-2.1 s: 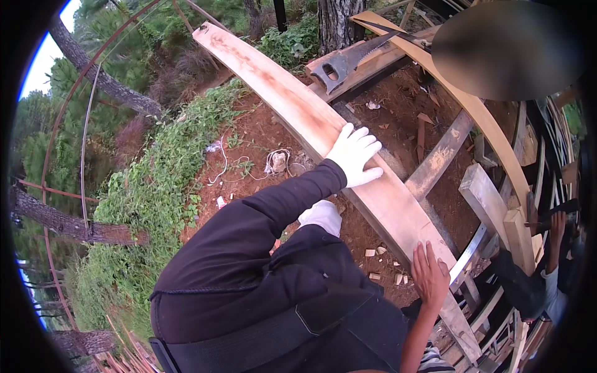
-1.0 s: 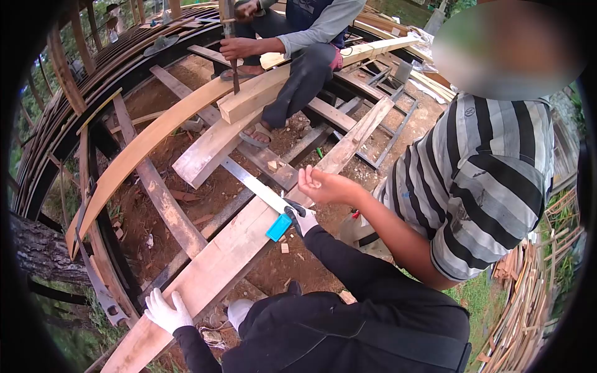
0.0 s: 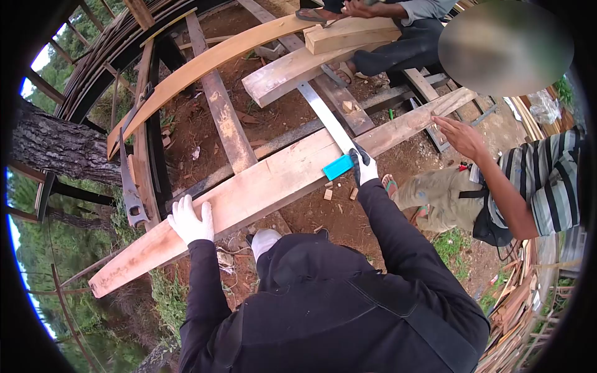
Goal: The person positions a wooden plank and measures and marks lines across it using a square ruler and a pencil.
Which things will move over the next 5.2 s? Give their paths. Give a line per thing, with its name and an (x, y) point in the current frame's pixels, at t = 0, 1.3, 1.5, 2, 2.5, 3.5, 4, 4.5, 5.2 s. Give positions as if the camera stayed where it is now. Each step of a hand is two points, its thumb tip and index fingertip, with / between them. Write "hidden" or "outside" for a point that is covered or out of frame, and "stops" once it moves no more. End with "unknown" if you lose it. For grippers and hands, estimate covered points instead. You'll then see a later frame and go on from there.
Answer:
short thick wooden plank: (229, 204) (180, 233) (181, 230) (184, 222) (232, 199) (221, 199) (229, 201) (206, 229) (178, 222)
square ruler with blue handle: (331, 128) (337, 121) (334, 123) (350, 117) (333, 125) (335, 117) (332, 123) (317, 129) (275, 121)
right hand: (353, 147)/(352, 141) (355, 112)/(340, 123) (352, 114)/(334, 123) (363, 134)/(358, 133) (351, 151)/(349, 143) (353, 150)/(351, 144) (352, 150)/(351, 143) (357, 148)/(355, 146) (286, 131)/(285, 135)

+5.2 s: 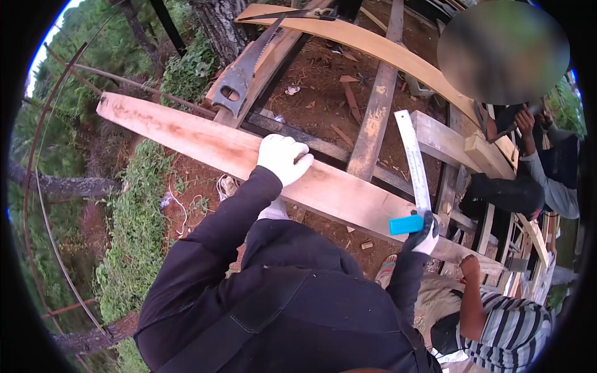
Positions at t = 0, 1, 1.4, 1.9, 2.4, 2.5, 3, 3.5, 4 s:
short thick wooden plank: (272, 166) (194, 147) (195, 146) (178, 169) (166, 219) (161, 234) (89, 291) (228, 305) (229, 256)
square ruler with blue handle: (418, 179) (368, 122) stops
left hand: (307, 159)/(302, 154) (152, 144)/(156, 146) (150, 144)/(165, 138) (139, 175)/(158, 162) (119, 216)/(136, 196) (110, 230)/(125, 205) (36, 274)/(29, 245) (123, 283)/(149, 248) (170, 253)/(180, 227)
right hand: (425, 201)/(417, 198) (289, 164)/(291, 149) (274, 169)/(281, 162) (267, 199)/(278, 174) (259, 263)/(263, 234) (250, 278)/(255, 247) (172, 327)/(178, 308) (177, 288)/(184, 275) (235, 266)/(237, 251)

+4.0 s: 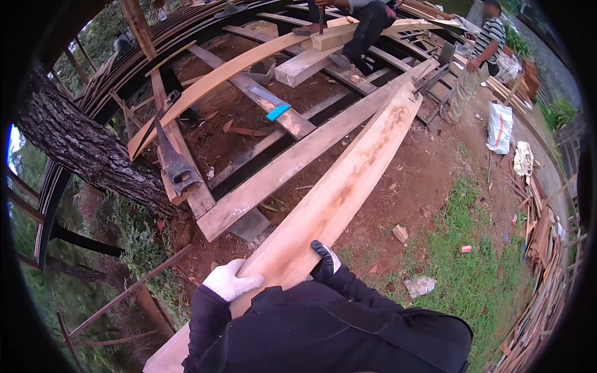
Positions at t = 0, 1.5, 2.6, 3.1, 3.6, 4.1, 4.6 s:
short thick wooden plank: (298, 238) (227, 216) (225, 204) (218, 204) (199, 211) (220, 179) (286, 140)
left hand: (261, 283)/(247, 268) (165, 240)/(165, 242) (153, 234)/(156, 239) (144, 236)/(146, 242) (155, 216)/(148, 207) (224, 207)/(215, 183) (331, 138)/(318, 109)
right hand: (313, 244)/(301, 239) (247, 200)/(254, 219) (229, 197)/(246, 222) (212, 205)/(231, 226) (227, 215)/(229, 222) (269, 219)/(271, 223) (376, 207)/(374, 208)

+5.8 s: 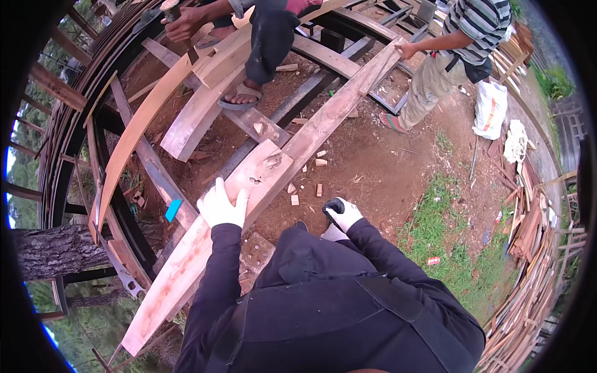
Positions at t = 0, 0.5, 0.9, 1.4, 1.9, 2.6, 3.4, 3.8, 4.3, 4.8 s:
short thick wooden plank: (203, 238) (206, 235) (204, 236) (201, 234) (202, 233) (200, 239) (177, 280) (186, 271) (201, 245) (187, 258)
left hand: (245, 193)/(218, 180) (242, 190)/(219, 178) (242, 191)/(219, 180) (241, 189)/(219, 178) (241, 190)/(219, 178) (239, 189)/(218, 179) (238, 198)/(222, 191) (231, 193)/(219, 190) (240, 189)/(219, 181) (233, 192)/(213, 185)
right hand: (325, 209)/(329, 208) (326, 183)/(332, 184) (319, 192)/(321, 199) (303, 144)/(299, 151) (304, 144)/(302, 149) (306, 162)/(298, 157) (421, 205)/(370, 89) (432, 232)/(374, 62) (395, 88)/(352, 36) (318, 191)/(313, 171)

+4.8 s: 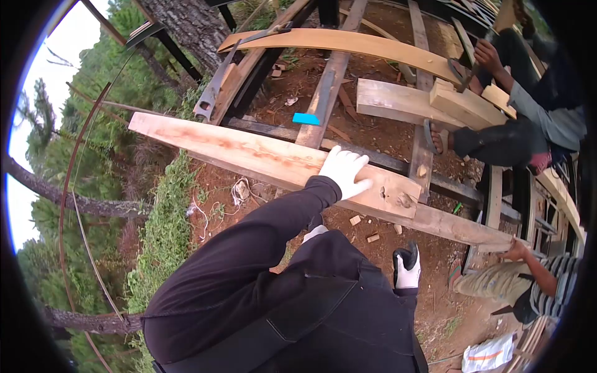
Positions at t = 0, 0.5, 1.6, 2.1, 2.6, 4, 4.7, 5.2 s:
short thick wooden plank: (280, 161) (243, 127) (312, 152) (296, 162) (283, 139) (242, 92) (212, 170) (212, 170)
square ruler with blue handle: (321, 101) (321, 101) (321, 101) (321, 101) (321, 101) (336, 92) (295, 162) (312, 168)
left hand: (369, 182)/(364, 158) (339, 156)/(339, 140) (369, 179)/(373, 168) (360, 173)/(364, 164) (318, 158)/(329, 148) (297, 136)/(296, 120) (312, 168)/(313, 152) (310, 169)/(318, 146)
right hand: (396, 255)/(410, 241) (372, 182)/(386, 165) (409, 214)/(415, 211) (406, 220)/(410, 218) (364, 194)/(376, 191) (298, 131)/(299, 115) (321, 194)/(333, 179) (298, 198)/(307, 191)

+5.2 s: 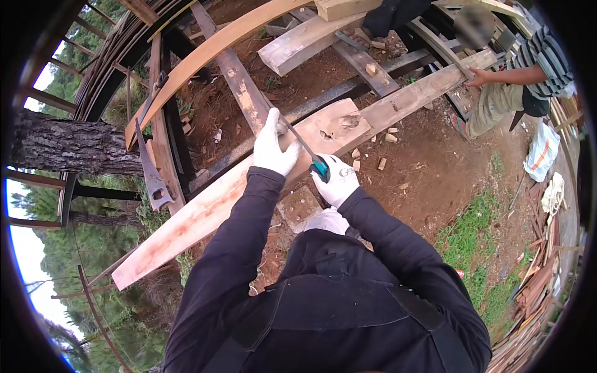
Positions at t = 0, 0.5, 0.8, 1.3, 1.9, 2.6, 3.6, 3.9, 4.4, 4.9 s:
square ruler with blue handle: (298, 140) (305, 147) (301, 141) (300, 137) (305, 137) (299, 118) (296, 117) (302, 141) (296, 134) (286, 128)
green pencil: hidden hidden hidden hidden hidden hidden hidden (371, 176) (357, 148) (323, 131)
left hand: (298, 141)/(285, 116) (304, 159)/(300, 135) (299, 164)/(299, 138) (290, 162)/(288, 134) (304, 188)/(305, 143) (323, 188)/(327, 148) (313, 194)/(316, 149) (306, 190)/(308, 143) (305, 184)/(306, 142) (304, 177)/(300, 139)
right hand: (314, 173)/(315, 161) (314, 178)/(309, 178) (308, 172)/(303, 172) (308, 172)/(305, 174) (349, 168)/(345, 163) unknown

